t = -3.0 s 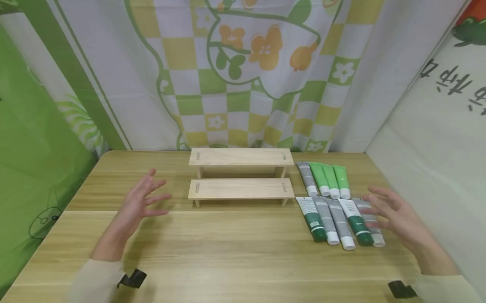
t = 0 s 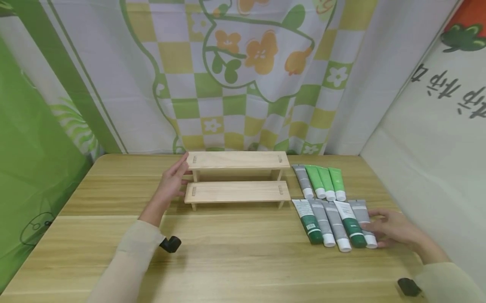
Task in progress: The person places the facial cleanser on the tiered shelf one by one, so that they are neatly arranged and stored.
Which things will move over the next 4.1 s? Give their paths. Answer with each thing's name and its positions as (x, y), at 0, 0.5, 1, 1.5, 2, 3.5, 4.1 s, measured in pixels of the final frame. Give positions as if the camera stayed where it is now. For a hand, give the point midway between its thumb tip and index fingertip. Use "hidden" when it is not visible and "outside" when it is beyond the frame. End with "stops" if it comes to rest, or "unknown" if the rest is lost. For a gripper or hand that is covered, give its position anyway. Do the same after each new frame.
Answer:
grey facial cleanser tube with white cap: (364, 223) (364, 223) (365, 221) (350, 210) (324, 197) (254, 155) (229, 144)
right hand: (367, 218) (367, 219) (366, 217) (351, 207) (326, 193) (259, 156) (234, 145)

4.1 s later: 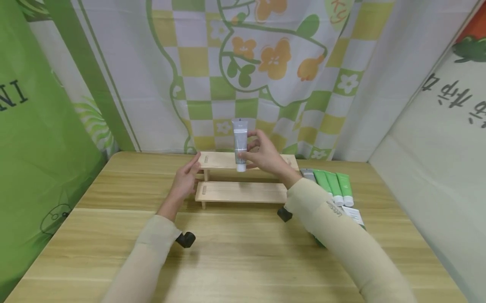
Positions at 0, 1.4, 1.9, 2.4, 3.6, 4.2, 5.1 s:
grey facial cleanser tube with white cap: (241, 145) (210, 139) stops
right hand: (245, 146) (215, 140) (215, 140) (219, 145) (285, 178) (334, 203) (368, 216)

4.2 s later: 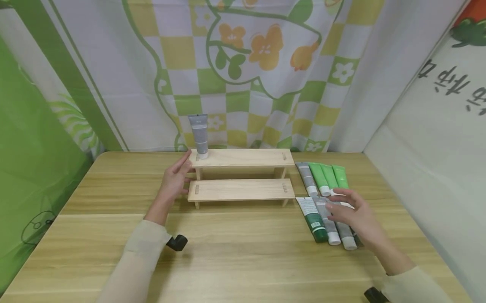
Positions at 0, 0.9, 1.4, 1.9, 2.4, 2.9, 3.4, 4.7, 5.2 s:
white and dark green facial cleanser tube: (355, 223) (355, 223) (355, 223) (354, 223) (353, 222) (354, 221) (346, 211) (272, 161) (249, 148)
right hand: (331, 198) (365, 209) (359, 215) (357, 215) (357, 214) (357, 214) (349, 204) (277, 157) (256, 146)

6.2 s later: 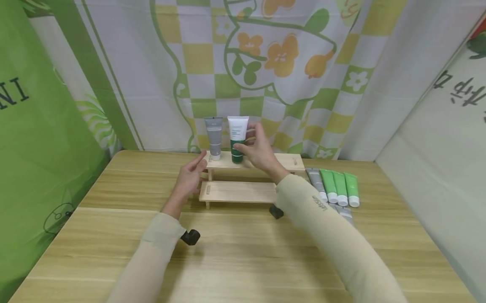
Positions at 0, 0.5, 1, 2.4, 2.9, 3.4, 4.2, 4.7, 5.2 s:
right hand: (243, 138) (240, 138) (239, 139) (272, 163) (305, 185) (338, 202) (359, 223) (352, 223) (350, 223)

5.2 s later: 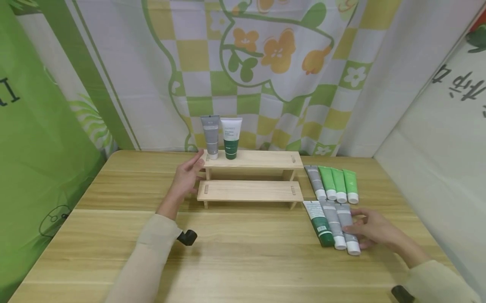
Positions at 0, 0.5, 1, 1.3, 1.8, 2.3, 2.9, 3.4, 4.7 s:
grey facial cleanser tube with white cap: (347, 228) (348, 231) (347, 226) (339, 216) (317, 191) (294, 169) (273, 148) (260, 136) (253, 136)
right hand: (349, 220) (351, 222) (350, 215) (341, 206) (318, 183) (296, 162) (278, 144) (266, 133) (259, 135)

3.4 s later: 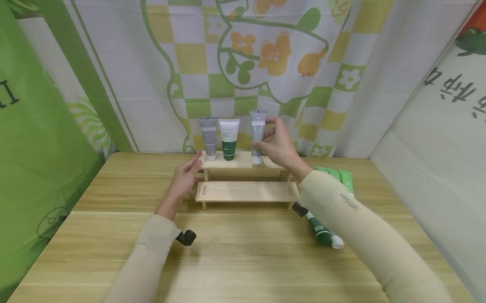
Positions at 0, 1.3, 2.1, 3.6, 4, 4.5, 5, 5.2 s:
right hand: (263, 134) (256, 136) (256, 139) (306, 173) (325, 190) (336, 208) (336, 216) (336, 218)

